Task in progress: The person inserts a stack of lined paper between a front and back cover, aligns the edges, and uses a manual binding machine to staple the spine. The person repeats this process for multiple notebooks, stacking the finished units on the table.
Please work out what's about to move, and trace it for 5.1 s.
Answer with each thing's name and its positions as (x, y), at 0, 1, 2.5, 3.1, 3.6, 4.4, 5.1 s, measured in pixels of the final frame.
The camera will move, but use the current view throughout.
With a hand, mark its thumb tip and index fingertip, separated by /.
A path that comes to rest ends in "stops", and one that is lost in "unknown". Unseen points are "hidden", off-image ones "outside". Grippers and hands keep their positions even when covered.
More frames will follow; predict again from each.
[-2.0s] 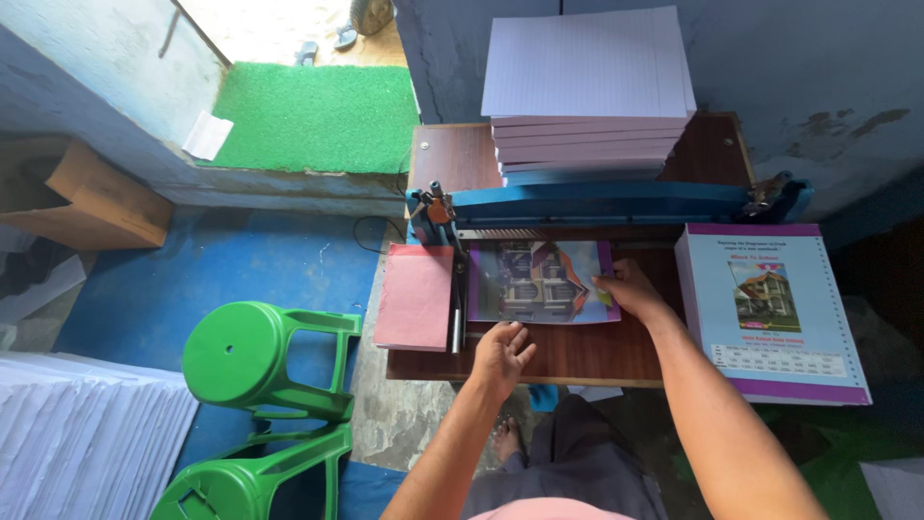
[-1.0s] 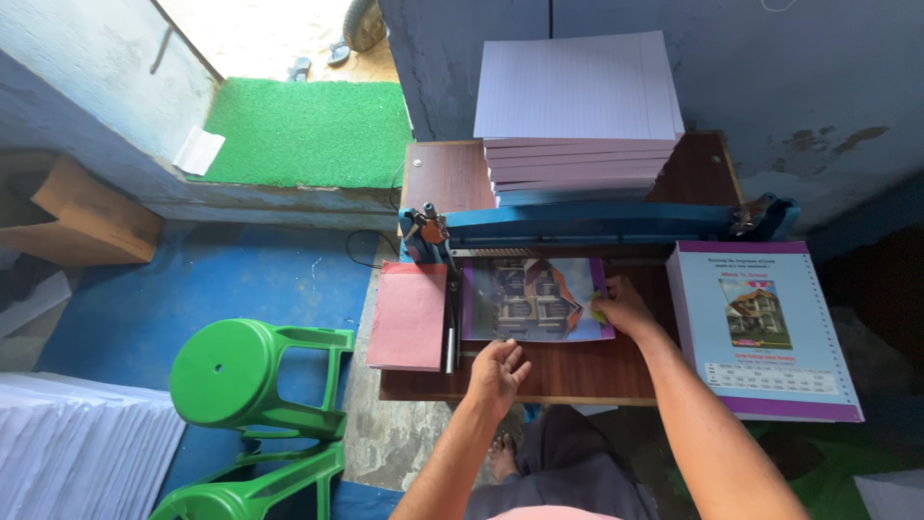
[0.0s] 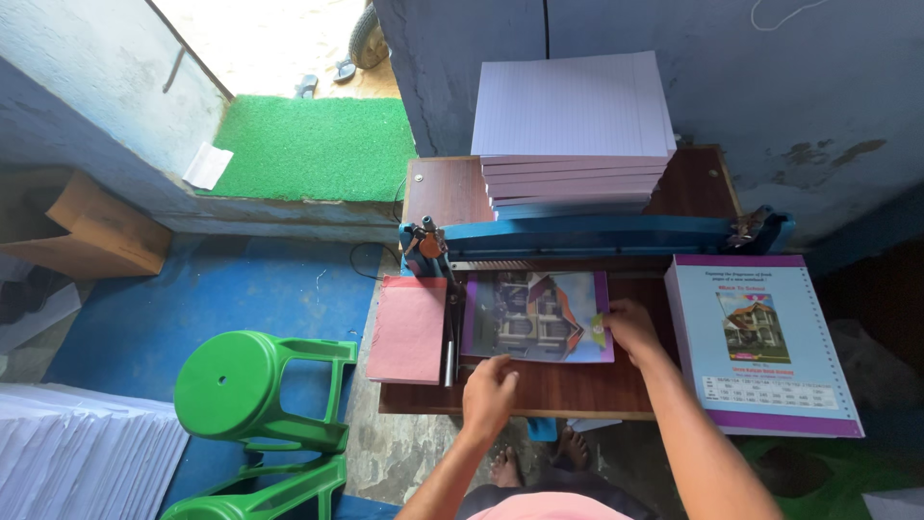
lined paper bundle with house-picture cover: (537, 316) (553, 291) (763, 347) (763, 347) (759, 347) (766, 348) (747, 351)
left hand: (513, 376)/(506, 359) (531, 300)/(548, 286) (719, 324)/(707, 331) (728, 324)/(705, 332) (726, 324)/(695, 346) (767, 338)/(689, 343) (644, 263)/(634, 262)
right hand: (594, 315)/(598, 302) (615, 308)/(614, 285) (824, 351)/(837, 338) (829, 350)/(842, 343) (859, 299)/(820, 325) (858, 298)/(815, 318) (771, 194)/(789, 171)

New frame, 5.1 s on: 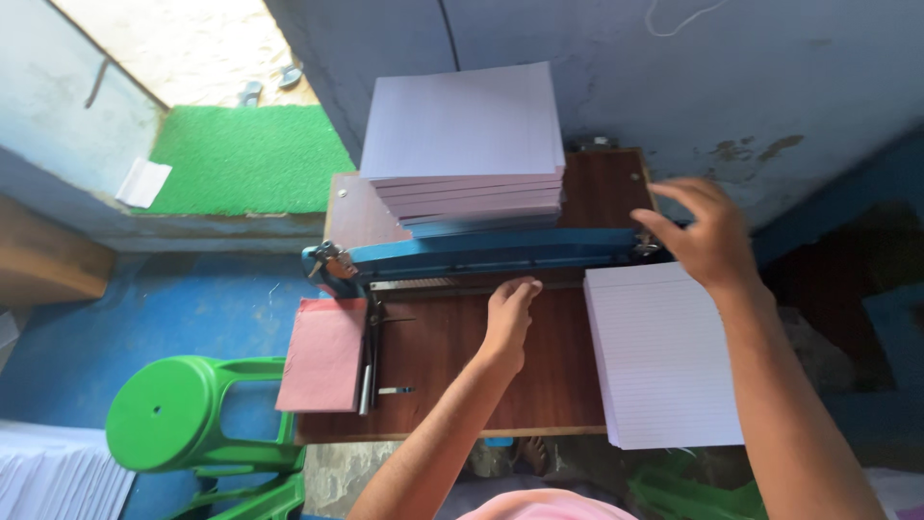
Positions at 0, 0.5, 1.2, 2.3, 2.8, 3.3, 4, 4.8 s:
left hand: (534, 285)/(532, 281) (380, 226)/(387, 214) (359, 183)/(360, 170) (370, 175)/(372, 171) (370, 175)/(372, 172) (371, 175)/(373, 174) (370, 178)/(372, 176) (450, 178)/(462, 160)
right hand: (635, 217)/(654, 191) (518, 186)/(517, 167) (529, 157)/(534, 160) (526, 167)/(530, 164) (528, 165)/(533, 163) (528, 163)/(532, 161) (525, 159)/(533, 157) (515, 195)/(517, 171)

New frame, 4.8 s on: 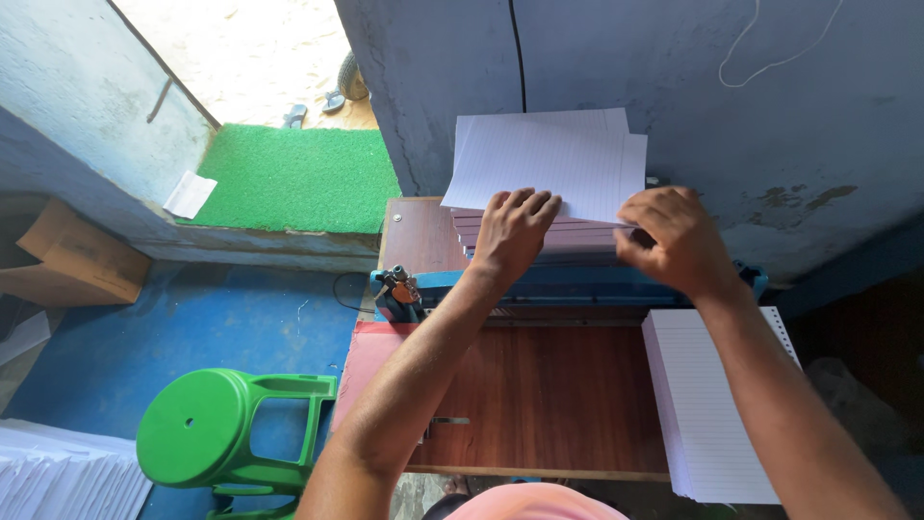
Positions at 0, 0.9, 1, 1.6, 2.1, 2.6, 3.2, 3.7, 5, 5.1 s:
bundle of lined paper: (540, 165) (572, 238) (570, 251) (542, 350) (541, 358) (541, 358) (543, 357) (542, 361) (527, 368) (526, 367)
left hand: (540, 214)/(555, 197) (463, 243)/(456, 229) (457, 256)/(454, 240) (460, 344)/(456, 346) (465, 355)/(467, 337) (456, 352)/(462, 343) (457, 350)/(464, 345) (454, 359)/(460, 349) (454, 398)/(464, 389) (454, 396)/(465, 384)
right hand: (617, 236)/(623, 212) (681, 245)/(686, 229) (679, 262)/(686, 248) (614, 361)/(611, 350) (621, 364)/(614, 352) (620, 357)/(611, 351) (633, 362)/(624, 350) (642, 367)/(630, 355) (603, 397)/(598, 400) (604, 394)/(599, 395)

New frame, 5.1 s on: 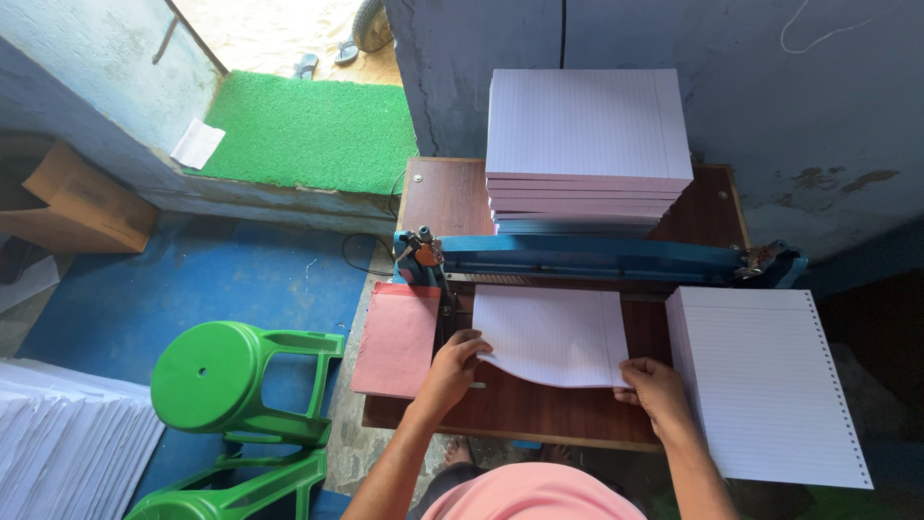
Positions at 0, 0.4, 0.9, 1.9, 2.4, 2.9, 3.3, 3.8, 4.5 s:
bundle of lined paper: (550, 337) (547, 332) (528, 331) stops
left hand: (477, 361)/(489, 350) (469, 372)/(479, 327) (514, 389)/(518, 388) (513, 361)/(506, 364) (514, 366)/(505, 366) (506, 367)/(503, 369) stops
right hand: (626, 367)/(620, 368) (620, 367)/(622, 355) (602, 363)/(602, 351) (602, 359)/(600, 349) (596, 337)/(604, 330) (590, 335)/(600, 329) (592, 332)/(593, 327) stops

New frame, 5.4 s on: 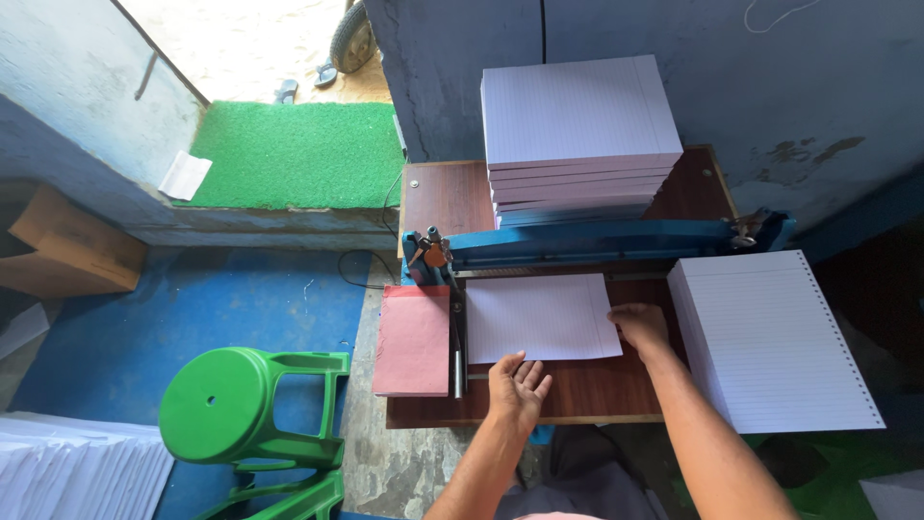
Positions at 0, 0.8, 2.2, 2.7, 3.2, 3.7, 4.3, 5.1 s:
bundle of lined paper: (541, 318) (538, 327) (596, 276) (659, 304) (755, 341) (758, 350) stops
left hand: (519, 356)/(517, 358) (522, 374)/(527, 373) (581, 304)/(585, 283) (635, 301)/(632, 295) (738, 329)/(725, 335) (725, 336)/(712, 325) (731, 336)/(712, 324) (765, 319)/(738, 331)
right hand: (603, 307)/(604, 305) (615, 346)/(611, 349) (653, 311)/(647, 292) (750, 308)/(739, 302) (843, 337)/(837, 329) (837, 341)/(851, 330) (837, 340)/(853, 331) (872, 286)/(807, 330)

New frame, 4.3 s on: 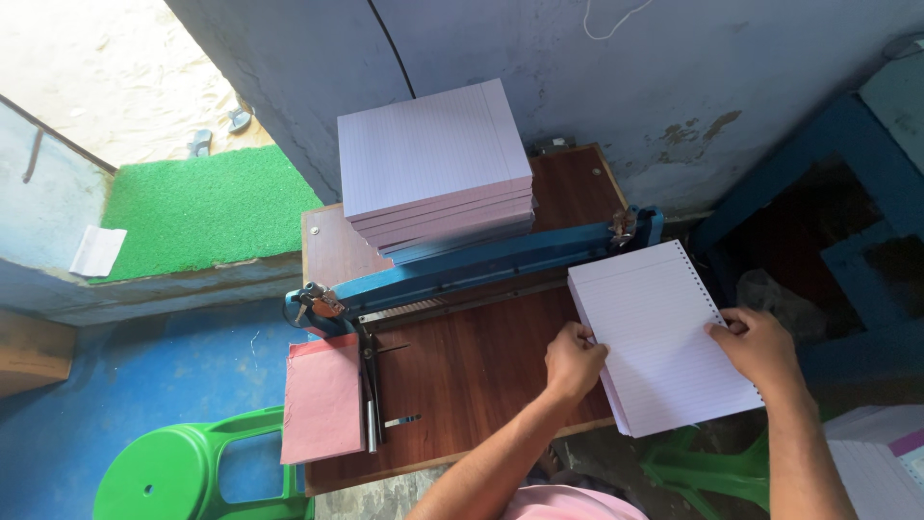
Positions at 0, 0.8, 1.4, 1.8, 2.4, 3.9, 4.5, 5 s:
bundle of lined paper: (664, 338) (670, 335) (671, 332) (634, 345) stops
left hand: (603, 348)/(590, 337) (633, 325)/(622, 335) (637, 326)/(619, 336) (553, 304)/(545, 309) (431, 264)/(438, 259) (419, 268)/(430, 261) (402, 175)/(417, 182) (402, 199)/(416, 201)
right hand: (708, 329)/(723, 316) (725, 274)/(690, 319) (719, 277)/(693, 303) (682, 238)/(706, 219) (464, 198)/(463, 182) (451, 183)/(458, 183) (450, 181)/(454, 177) (501, 175)/(517, 150)

